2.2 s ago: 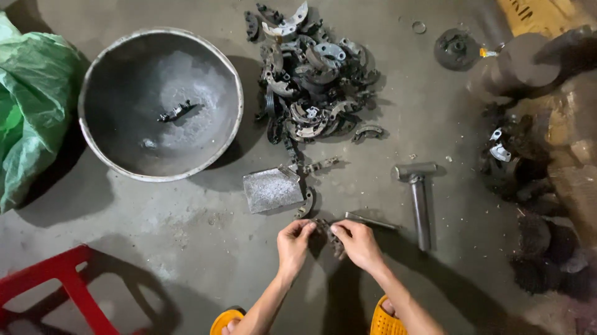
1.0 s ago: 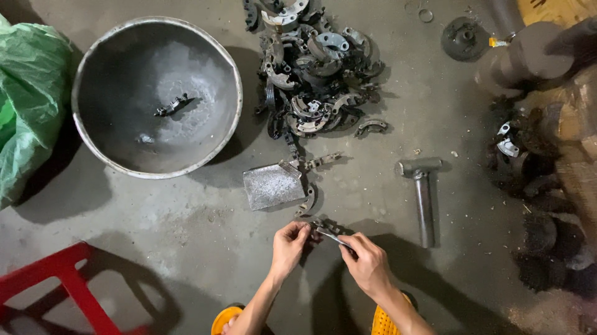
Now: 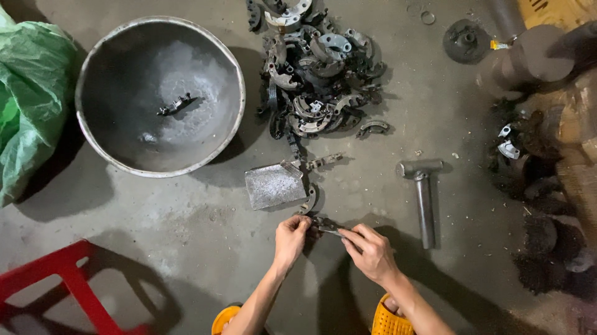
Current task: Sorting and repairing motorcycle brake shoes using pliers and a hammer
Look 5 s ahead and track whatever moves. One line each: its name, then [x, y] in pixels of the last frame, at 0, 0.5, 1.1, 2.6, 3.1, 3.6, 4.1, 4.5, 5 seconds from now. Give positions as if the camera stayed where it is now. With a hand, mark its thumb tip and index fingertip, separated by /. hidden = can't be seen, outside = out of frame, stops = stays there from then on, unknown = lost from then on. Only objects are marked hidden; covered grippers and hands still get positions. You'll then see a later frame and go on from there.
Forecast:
flat-tipped steel rod: [339, 234] [338, 233] [355, 224] [385, 185] stops
dark flat metal chisel: hidden hidden hidden hidden [435, 301] [362, 253] [262, 205] [238, 233] [240, 230]
dark worn brake shoe: [319, 224] [318, 224] [328, 227] hidden [283, 197] [231, 218] [202, 223] [199, 222] [200, 217]
right hand: [346, 240]/[341, 230] [345, 241]/[341, 229] [347, 233]/[349, 228] outside [464, 277]/[464, 270] [345, 261]/[322, 228] [252, 227]/[248, 214] [247, 251]/[242, 231] [248, 248]/[251, 231]

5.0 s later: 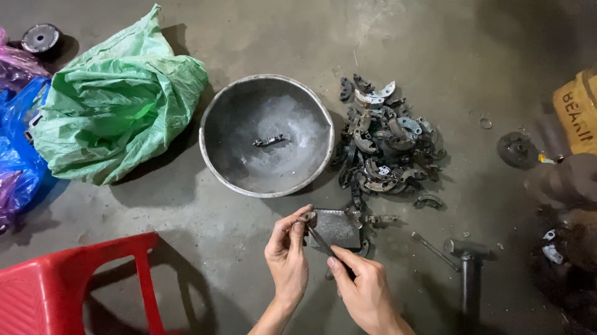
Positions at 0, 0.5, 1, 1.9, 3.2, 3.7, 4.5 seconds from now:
dark flat metal chisel: [326, 248] [326, 247] [322, 248] [351, 246] [405, 273] hidden hidden
dark worn brake shoe: [307, 226] [307, 225] [314, 233] [314, 234] [358, 255] [347, 271] [318, 243]
left hand: [300, 224]/[307, 214] [303, 229]/[309, 226] [301, 226]/[311, 223] [300, 224]/[310, 222] [362, 268]/[367, 263] [351, 276]/[352, 265] [335, 249]/[329, 240]
right hand: [332, 264]/[332, 251] [332, 264]/[331, 252] [327, 264]/[327, 260] [340, 249]/[338, 236] [384, 269]/[389, 264] [399, 299]/[397, 288] [385, 242]/[385, 225]

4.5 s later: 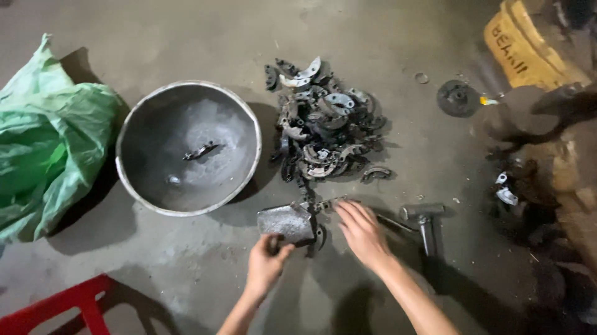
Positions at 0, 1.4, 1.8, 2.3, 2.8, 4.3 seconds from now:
steel hammer: [427, 233] [427, 233] [427, 233] [427, 233] [420, 231] [354, 253]
dark worn brake shoe: [275, 244] [319, 274] [276, 280] [165, 149] [191, 150] hidden
brownish brake shoe: [334, 203] [320, 274] [278, 281] [166, 150] [222, 158] hidden
curved grey brake shoe: [320, 236] [365, 274] [322, 266] [261, 255] [253, 237] [209, 159]
left hand: [290, 248]/[284, 239] [324, 286]/[324, 267] [263, 262]/[278, 253] [172, 159]/[161, 143] [263, 251]/[245, 231] [213, 167]/[200, 152]
right hand: [343, 225]/[339, 209] [364, 286]/[371, 270] [334, 284]/[338, 261] [380, 285]/[383, 275] [417, 249]/[430, 244] [357, 273]/[365, 257]

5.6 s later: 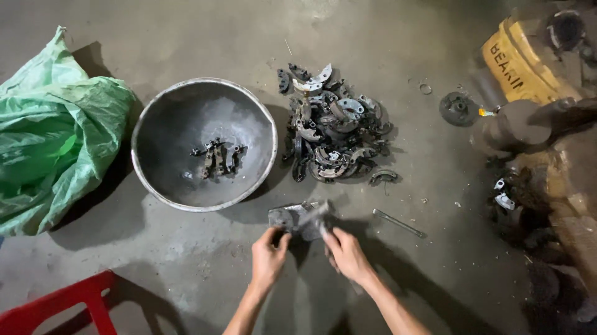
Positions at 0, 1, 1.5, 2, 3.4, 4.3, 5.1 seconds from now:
steel hammer: [322, 230] [314, 230] [322, 218] [311, 216] [357, 225] [366, 237] [367, 249]
black curved brake shoe: [281, 221] [294, 222] [297, 219] [297, 221] [220, 145] stops
spring-linked brake shoe set: hidden hidden hidden hidden [308, 131] [314, 145] [338, 233]
left hand: [288, 238]/[284, 228] [298, 240]/[294, 229] [299, 240]/[295, 231] [300, 240]/[296, 232] [304, 147]/[307, 129] [315, 146]/[312, 132] [309, 272]/[325, 264]
right hand: [327, 239]/[328, 247] [320, 241]/[327, 233] [321, 235]/[328, 235] [312, 230]/[321, 233] [373, 242]/[376, 244] [379, 255]/[378, 246] [350, 225]/[336, 211]

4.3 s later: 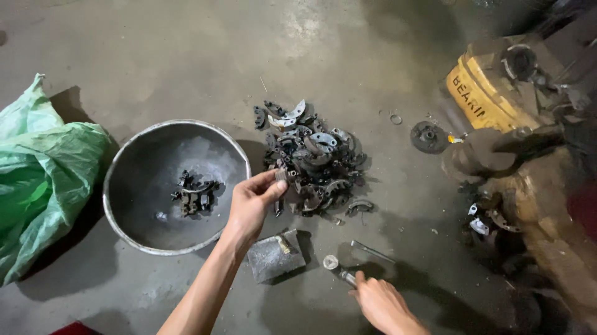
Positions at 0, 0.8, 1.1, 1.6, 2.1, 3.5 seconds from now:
steel hammer: [343, 274] [331, 297] [322, 314] stops
spring-linked brake shoe set: [283, 184] [311, 273] [321, 273] [319, 286] [304, 283] [289, 310]
left hand: [282, 186]/[281, 171] [281, 320]/[297, 310] [294, 311]/[300, 297] [299, 316]/[302, 294] [294, 298]/[296, 280] [301, 318]/[290, 289]
right hand: [363, 289]/[363, 278] [325, 263]/[312, 248] [334, 273]/[325, 243] [331, 287]/[324, 248] [315, 296]/[314, 269] [316, 312]/[311, 295]

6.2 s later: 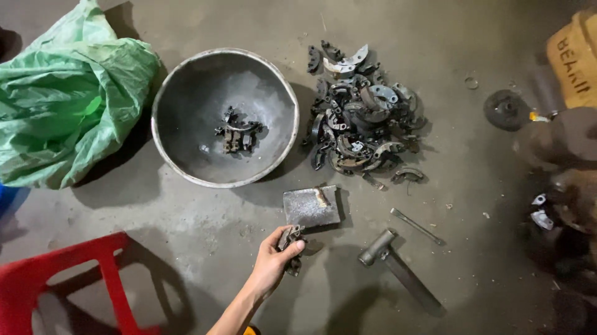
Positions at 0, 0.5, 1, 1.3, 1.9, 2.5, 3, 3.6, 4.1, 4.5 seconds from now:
steel pliers: hidden hidden [502, 318] [390, 284] [350, 305] [347, 305] [344, 300] [401, 286] [343, 309] [337, 303]
spring-linked brake shoe set: [292, 246] [286, 247] [292, 245] [305, 258] [306, 279] [307, 280] [309, 284] [289, 267] [300, 272] [309, 267]
left hand: [300, 244]/[299, 232] [294, 244]/[294, 232] [303, 251]/[299, 230] [314, 274]/[314, 244] [310, 302]/[320, 271] [314, 306]/[322, 273] [315, 299]/[324, 282] [299, 281]/[295, 250] [313, 288]/[307, 256] [306, 284]/[312, 253]

